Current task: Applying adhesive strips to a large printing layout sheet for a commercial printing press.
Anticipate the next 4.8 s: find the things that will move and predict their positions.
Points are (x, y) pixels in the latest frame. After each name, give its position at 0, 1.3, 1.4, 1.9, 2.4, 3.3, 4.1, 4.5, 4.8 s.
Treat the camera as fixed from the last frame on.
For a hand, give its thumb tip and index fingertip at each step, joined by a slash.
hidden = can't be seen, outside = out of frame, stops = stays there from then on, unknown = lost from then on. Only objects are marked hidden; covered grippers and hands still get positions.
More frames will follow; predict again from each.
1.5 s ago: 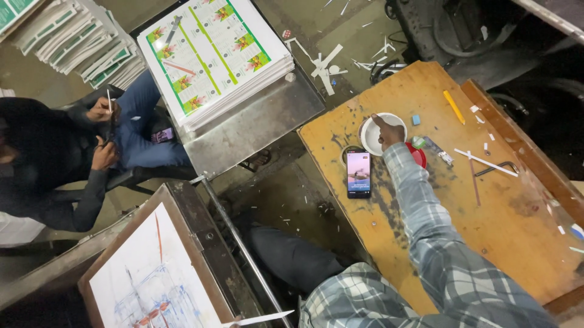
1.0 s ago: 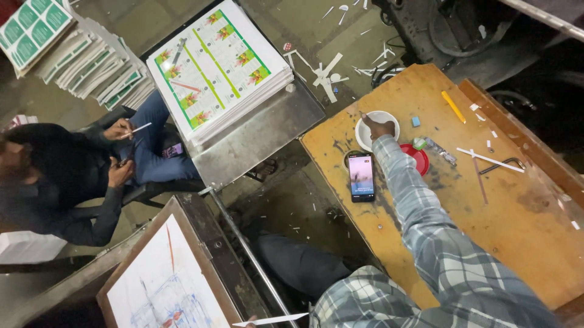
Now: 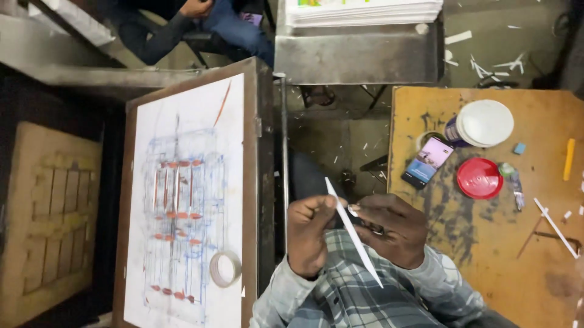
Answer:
white tapered paper strip: (353, 233) (338, 244) (338, 244) (324, 248) (312, 222) (331, 254) (320, 253) (285, 235) (245, 210)
left hand: (331, 201)/(342, 206) (319, 207)/(334, 215) (321, 208)/(335, 217) (312, 210)/(321, 215) (304, 226)/(308, 210) (315, 230)/(331, 232) (308, 231)/(322, 233) (269, 221)/(285, 221) (230, 234)/(226, 227)
right hand: (351, 230)/(355, 207) (332, 225)/(332, 218) (327, 227)/(327, 222) (344, 238)/(346, 209) (349, 202)/(360, 170) (333, 249)/(329, 247) (320, 250)/(311, 248) (312, 280)/(296, 288) (255, 223)/(244, 189)

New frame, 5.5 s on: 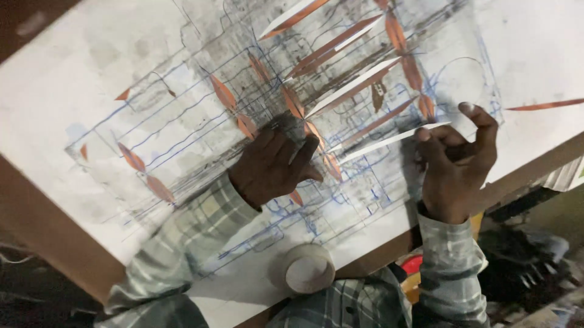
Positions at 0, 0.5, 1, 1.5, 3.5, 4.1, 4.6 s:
white tapered paper strip: (394, 139) (386, 127) (389, 125) (396, 143) (370, 116) stops
left hand: (323, 177)/(312, 134) (295, 145)/(297, 129) (301, 144)/(303, 131) (394, 201)/(406, 198) (303, 160)/(317, 138) (311, 177)/(322, 170) (291, 309)/(289, 312)
right hand: (418, 137)/(453, 117) (416, 116)/(445, 95) (412, 112)/(417, 123) (397, 95)/(437, 82) (356, 101)/(411, 72) (489, 148)/(549, 132) (526, 196)/outside

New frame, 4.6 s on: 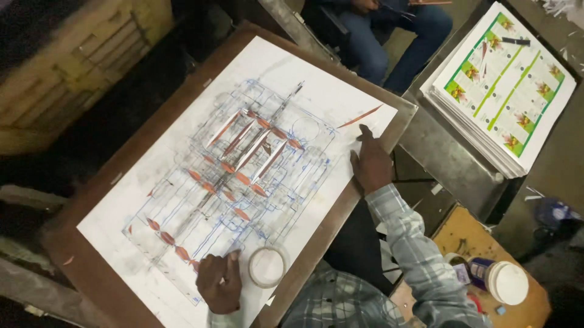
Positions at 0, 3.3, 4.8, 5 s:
right hand: (353, 153)/(363, 125) (468, 280)/(474, 267) (430, 262)/(455, 287) (425, 254)/(451, 281)

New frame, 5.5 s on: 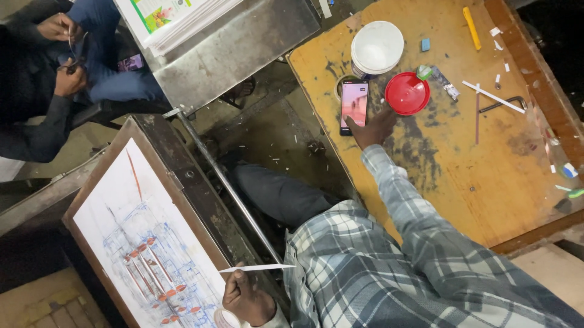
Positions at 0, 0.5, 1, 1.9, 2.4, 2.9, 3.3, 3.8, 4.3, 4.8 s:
white tapered paper strip: (258, 268) (278, 244) (300, 241) (296, 245) (297, 248) (284, 249) (277, 235) (265, 245) (285, 264) (295, 279)
left hand: (239, 271)/(246, 265) (258, 238)/(266, 234) (277, 224)/(291, 221) (276, 228)/(289, 225) (279, 230)/(291, 229) (272, 229)/(279, 229) (281, 237)/(287, 230) (245, 246)/(256, 238) (259, 254)/(274, 246) (270, 264)/(286, 257)
right hand: (348, 120)/(390, 102) (310, 207)/(305, 189) (295, 240)/(287, 225) (300, 260)/(300, 251) (294, 250)/(289, 245) (295, 254)/(291, 238) (295, 216)/(295, 182) (302, 238)/(292, 217) (285, 261)/(273, 250) (298, 276)/(296, 273)

